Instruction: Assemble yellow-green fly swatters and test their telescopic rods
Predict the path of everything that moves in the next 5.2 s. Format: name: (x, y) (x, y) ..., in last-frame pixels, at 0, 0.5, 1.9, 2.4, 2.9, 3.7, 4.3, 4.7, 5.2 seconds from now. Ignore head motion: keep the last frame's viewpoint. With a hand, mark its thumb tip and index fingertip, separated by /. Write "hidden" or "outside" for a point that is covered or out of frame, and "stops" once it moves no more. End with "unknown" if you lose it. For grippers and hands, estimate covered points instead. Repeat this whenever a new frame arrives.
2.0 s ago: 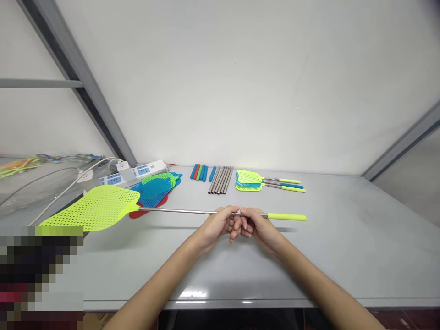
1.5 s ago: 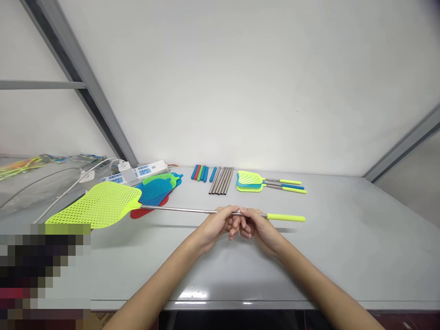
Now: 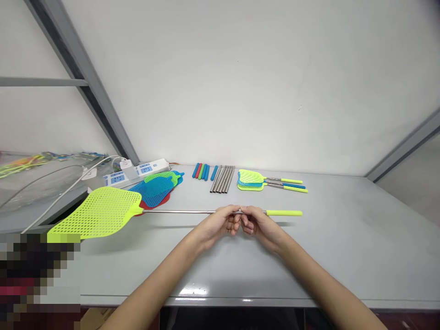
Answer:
yellow-green telescopic fly swatter: (176, 212) (175, 210) (180, 202) (184, 203) (188, 201) (191, 199) (194, 199) (193, 197) (187, 195)
left hand: (239, 207)/(244, 222) (238, 208)/(244, 227) (232, 202)/(227, 216) (230, 201)/(225, 215) (226, 200)/(222, 214) (218, 199)/(208, 208) (215, 197)/(205, 205) (215, 196)/(203, 205) (214, 194)/(201, 207)
right hand: (244, 208)/(249, 225) (242, 210)/(247, 226) (252, 203)/(265, 217) (252, 203)/(265, 216) (254, 203)/(267, 215) (258, 201)/(271, 213) (259, 201)/(272, 213) (260, 199)/(272, 212) (266, 191)/(268, 207)

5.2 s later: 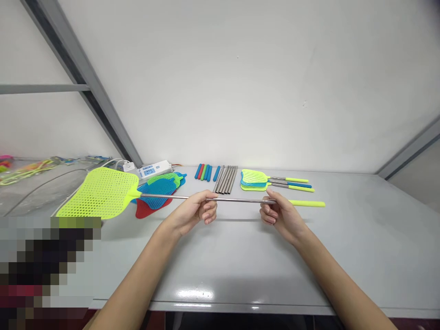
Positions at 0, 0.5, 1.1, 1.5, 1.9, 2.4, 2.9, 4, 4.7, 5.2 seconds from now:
yellow-green telescopic fly swatter: (188, 197) (188, 194) (170, 207) (167, 213) (172, 217) (171, 209) (171, 211) (174, 207) (176, 202) (172, 200)
left hand: (216, 196)/(203, 210) (218, 190)/(208, 208) (242, 203)/(243, 229) (245, 205)/(245, 234) (247, 211)/(241, 235) (245, 210)/(248, 235) (245, 211)/(249, 234) (242, 207)/(231, 223) (239, 206)/(224, 219) (233, 203)/(219, 215)
right hand: (270, 192)/(272, 208) (267, 192)/(272, 211) (253, 207)/(252, 218) (250, 211)/(254, 225) (252, 214)/(257, 235) (250, 209)/(255, 237) (249, 210)/(255, 235) (248, 209)/(259, 228) (253, 208)/(268, 223) (255, 207)/(272, 220)

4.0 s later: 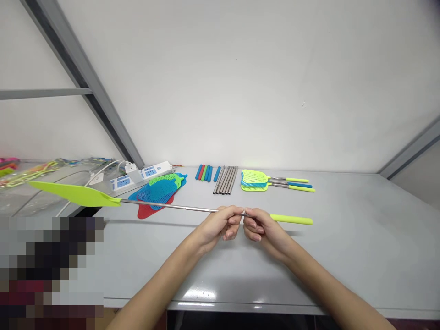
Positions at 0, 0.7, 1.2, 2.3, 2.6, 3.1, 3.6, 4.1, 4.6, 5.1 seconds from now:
yellow-green telescopic fly swatter: (175, 207) (176, 202) (172, 200) (171, 195) (170, 194) (167, 204) (164, 209) (164, 209) (156, 200) (177, 205)
left hand: (242, 207)/(230, 223) (238, 206)/(224, 219) (233, 203)/(218, 215) (219, 196)/(204, 208) (218, 195)/(203, 207) (234, 197)/(224, 217) (241, 204)/(233, 226) (243, 202)/(250, 231) (235, 201)/(233, 234) (238, 204)/(237, 234)
right hand: (248, 209)/(259, 228) (253, 208)/(267, 223) (255, 207)/(272, 220) (260, 203)/(278, 215) (264, 201)/(282, 213) (268, 198)/(275, 215) (258, 202)/(267, 230) (257, 204)/(271, 229) (255, 207)/(271, 228) (271, 210)/(289, 231)

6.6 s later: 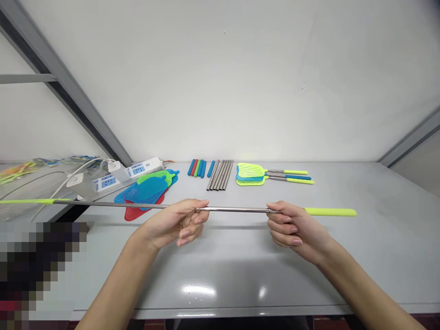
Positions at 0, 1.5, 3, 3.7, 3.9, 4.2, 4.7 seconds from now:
yellow-green telescopic fly swatter: (158, 206) (152, 201) (139, 215) (149, 209) (145, 209) (145, 209) (150, 206)
left hand: (207, 203)/(194, 224) (217, 197)/(212, 219) (250, 210)/(251, 239) (247, 211)/(233, 231) (247, 210)/(235, 230) (246, 209)/(232, 228) (238, 206)/(222, 224)
right hand: (271, 206)/(291, 222) (270, 201)/(287, 225) (251, 212)/(265, 232) (257, 211)/(275, 229) (259, 208)/(277, 227) (260, 206)/(279, 226) (264, 205)/(284, 222)

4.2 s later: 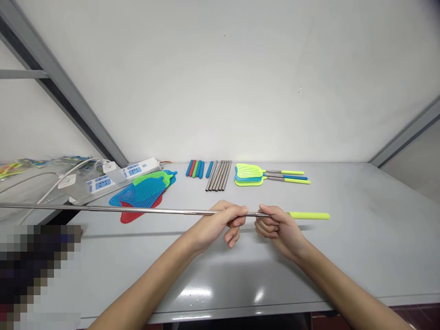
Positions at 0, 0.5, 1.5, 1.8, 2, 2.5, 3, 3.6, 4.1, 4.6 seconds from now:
yellow-green telescopic fly swatter: (144, 210) (150, 206) (145, 208) (140, 216) (138, 215) (141, 216) (133, 222) (153, 218) (147, 206) (141, 206)
left hand: (247, 208)/(234, 228) (239, 206)/(223, 225) (238, 204)/(225, 226) (248, 214)/(239, 239) (248, 214)/(239, 238) (249, 213)/(242, 243) (252, 216)/(263, 245) (252, 218)/(247, 248) (238, 208)/(226, 233) (225, 206)/(213, 231)
right hand: (260, 206)/(279, 225) (264, 205)/(283, 221) (267, 201)/(284, 223) (258, 209)/(271, 237) (257, 209)/(271, 237) (254, 215)/(265, 242) (253, 215)/(269, 240) (263, 219)/(280, 239) (268, 210)/(287, 226) (267, 209)/(286, 223)

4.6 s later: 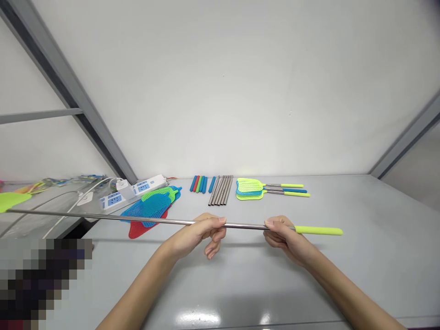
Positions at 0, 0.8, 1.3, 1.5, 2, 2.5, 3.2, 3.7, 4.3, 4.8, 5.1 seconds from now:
yellow-green telescopic fly swatter: (154, 220) (149, 226) (146, 232) (145, 235) (140, 235) (142, 234) (144, 231) (147, 227) (150, 226) (156, 220) (156, 227)
left hand: (227, 220)/(216, 243) (234, 220)/(226, 244) (240, 225)/(231, 248) (243, 226)/(234, 255) (239, 224)/(244, 253) (240, 224)/(249, 255) (239, 225)/(237, 251) (235, 222)/(230, 246) (231, 220)/(234, 243) (225, 215)/(229, 238) (229, 219)/(234, 243)
right hand: (266, 222)/(285, 235) (261, 222)/(275, 243) (257, 224)/(267, 249) (254, 226)/(264, 252) (253, 226)/(270, 243) (253, 227)/(270, 244) (256, 227)/(273, 240) (262, 224)/(280, 236) (266, 220)/(285, 234) (273, 211)/(285, 235) (274, 212)/(285, 236)

